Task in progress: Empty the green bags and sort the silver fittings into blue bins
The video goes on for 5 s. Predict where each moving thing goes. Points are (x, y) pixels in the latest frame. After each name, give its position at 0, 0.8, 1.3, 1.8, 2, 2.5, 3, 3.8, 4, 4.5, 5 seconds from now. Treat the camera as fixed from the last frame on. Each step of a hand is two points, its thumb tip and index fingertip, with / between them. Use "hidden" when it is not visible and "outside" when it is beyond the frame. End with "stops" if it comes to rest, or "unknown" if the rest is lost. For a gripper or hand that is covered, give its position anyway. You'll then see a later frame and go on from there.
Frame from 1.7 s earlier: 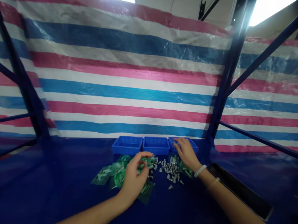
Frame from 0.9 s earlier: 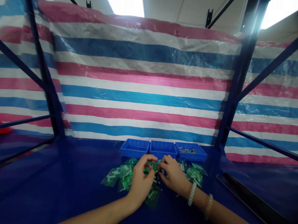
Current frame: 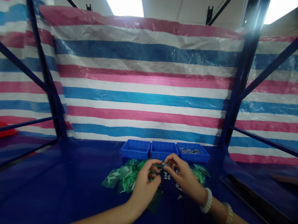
long silver fitting: (162, 166) (170, 166) hidden hidden hidden hidden hidden hidden hidden hidden hidden
long silver fitting: hidden hidden hidden hidden (155, 180) (165, 167) (167, 167) hidden hidden hidden hidden
long silver fitting: hidden hidden hidden hidden hidden hidden hidden hidden hidden (157, 175) (163, 169)
left hand: (158, 178)/(162, 165) (161, 183)/(167, 172) (155, 176)/(162, 165) (150, 171)/(155, 160) (151, 172)/(156, 160) (157, 182)/(164, 163) (161, 189)/(167, 175) (155, 178)/(164, 163) (153, 173)/(159, 159) (153, 173)/(158, 161) (161, 192)/(170, 177)
right hand: (165, 165)/(165, 164) (163, 171)/(168, 166) (189, 144)/(187, 139) (156, 185)/(155, 184) (156, 183)/(157, 183) (168, 169)/(167, 167) (165, 170)/(166, 168) (185, 144)/(183, 140) (176, 155)/(173, 152) (158, 176)/(158, 175) (165, 170)/(164, 170)

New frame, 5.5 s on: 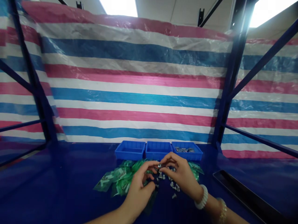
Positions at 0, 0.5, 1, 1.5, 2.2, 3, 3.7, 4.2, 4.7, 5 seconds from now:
long silver fitting: hidden hidden hidden (158, 164) (159, 171) hidden hidden hidden hidden hidden
long silver fitting: hidden hidden hidden hidden hidden hidden hidden hidden (157, 166) (161, 172)
left hand: (152, 186)/(160, 166) (149, 177)/(159, 161) (146, 171)/(151, 158) (149, 173)/(155, 161) (155, 196)/(165, 174) (146, 167)/(155, 154) (148, 163)/(151, 157) (145, 160)/(148, 155) (152, 162)/(154, 158) (161, 174)/(163, 174)
right hand: (158, 169)/(162, 165) (179, 144)/(174, 141) (161, 162)/(158, 165) (163, 164)/(161, 164) (158, 173)/(158, 172) (183, 145)/(182, 144) (160, 169)/(157, 172) (151, 176)/(148, 175) (159, 167)/(158, 165) (158, 177)/(159, 174)

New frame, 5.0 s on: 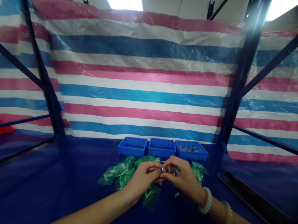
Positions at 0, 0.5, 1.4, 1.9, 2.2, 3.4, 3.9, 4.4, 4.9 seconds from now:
small green plastic bag: (150, 196) (150, 196) (150, 196) (150, 196) (150, 196) (150, 196) (155, 202) (161, 194) (161, 194)
small green plastic bag: (108, 176) (108, 176) (108, 176) (108, 176) (108, 176) (108, 176) (103, 178) (104, 182) (104, 189)
long silver fitting: (164, 170) (168, 163) (183, 148) hidden hidden hidden hidden hidden hidden
long silver fitting: hidden hidden hidden (160, 172) (165, 167) hidden hidden hidden hidden
left hand: (165, 172)/(167, 171) (159, 177)/(166, 167) (151, 177)/(149, 179) (163, 173)/(163, 173) (163, 170)/(164, 169) (146, 152)/(151, 147) (133, 184)/(138, 171) (132, 170)/(136, 165) (134, 190)/(142, 168)
right hand: (161, 174)/(162, 171) (163, 169)/(166, 163) (185, 145)/(184, 144) (162, 170)/(164, 179) (165, 169)/(164, 168) (182, 147)/(181, 143) (153, 214)/(148, 202) (143, 182)/(146, 182) (174, 162)/(175, 159)

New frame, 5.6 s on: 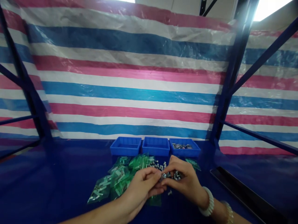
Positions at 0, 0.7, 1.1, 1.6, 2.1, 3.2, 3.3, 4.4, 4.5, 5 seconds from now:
long silver fitting: (164, 176) (175, 154) hidden hidden hidden hidden hidden hidden hidden hidden
short silver fitting: hidden hidden hidden hidden hidden hidden hidden (172, 151) (167, 164) (162, 171)
left hand: (164, 173)/(163, 179) (147, 156)/(154, 152) (148, 166)/(149, 153) (142, 161)/(146, 154) (142, 158)/(143, 158) (144, 151)/(147, 142) (146, 151)/(147, 143) (160, 161)/(160, 153) (165, 165)/(164, 159) (163, 171)/(161, 170)
right hand: (160, 181)/(162, 177) (172, 157)/(174, 153) (187, 141)/(186, 139) (186, 142)/(185, 144) (183, 142)/(181, 144) (171, 172)/(168, 173) (176, 161)/(171, 159) (172, 151)/(170, 149) (165, 162)/(167, 161) (164, 174)/(161, 173)

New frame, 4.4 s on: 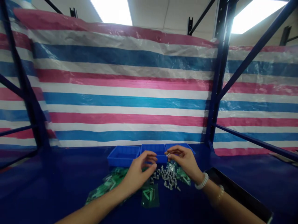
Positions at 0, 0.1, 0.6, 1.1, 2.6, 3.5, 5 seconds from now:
short silver fitting: (167, 154) (161, 165) (156, 170) (155, 171) (155, 151) stops
left hand: (156, 164)/(157, 157) (161, 167)/(160, 162) (159, 172)/(157, 172) (159, 177)/(159, 174) (160, 180)/(159, 178) (153, 154)/(156, 151) (158, 172)/(159, 172)
right hand: (167, 154)/(166, 153) (161, 164)/(162, 164) (160, 176)/(157, 175) (159, 170)/(160, 183) (158, 173)/(161, 176) (163, 180)/(158, 184) (162, 166)/(162, 178)

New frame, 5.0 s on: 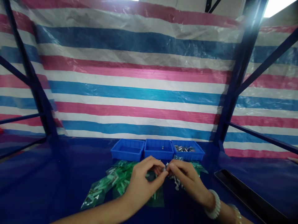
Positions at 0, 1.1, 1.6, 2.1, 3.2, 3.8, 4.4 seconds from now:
short silver fitting: hidden (165, 177) (169, 171) (169, 173) hidden hidden hidden
short silver fitting: hidden hidden hidden hidden hidden (167, 170) (163, 142)
left hand: (165, 170)/(165, 170) (156, 161)/(162, 160) (168, 176)/(168, 167) (168, 174)/(170, 174) (156, 162)/(161, 161) (167, 175)/(166, 171) (163, 145)/(165, 142)
right hand: (170, 164)/(168, 177) (168, 174)/(165, 178) (171, 172)/(171, 172) (173, 166)/(170, 177) (171, 165)/(167, 169) (168, 166)/(170, 171) (172, 158)/(169, 166)

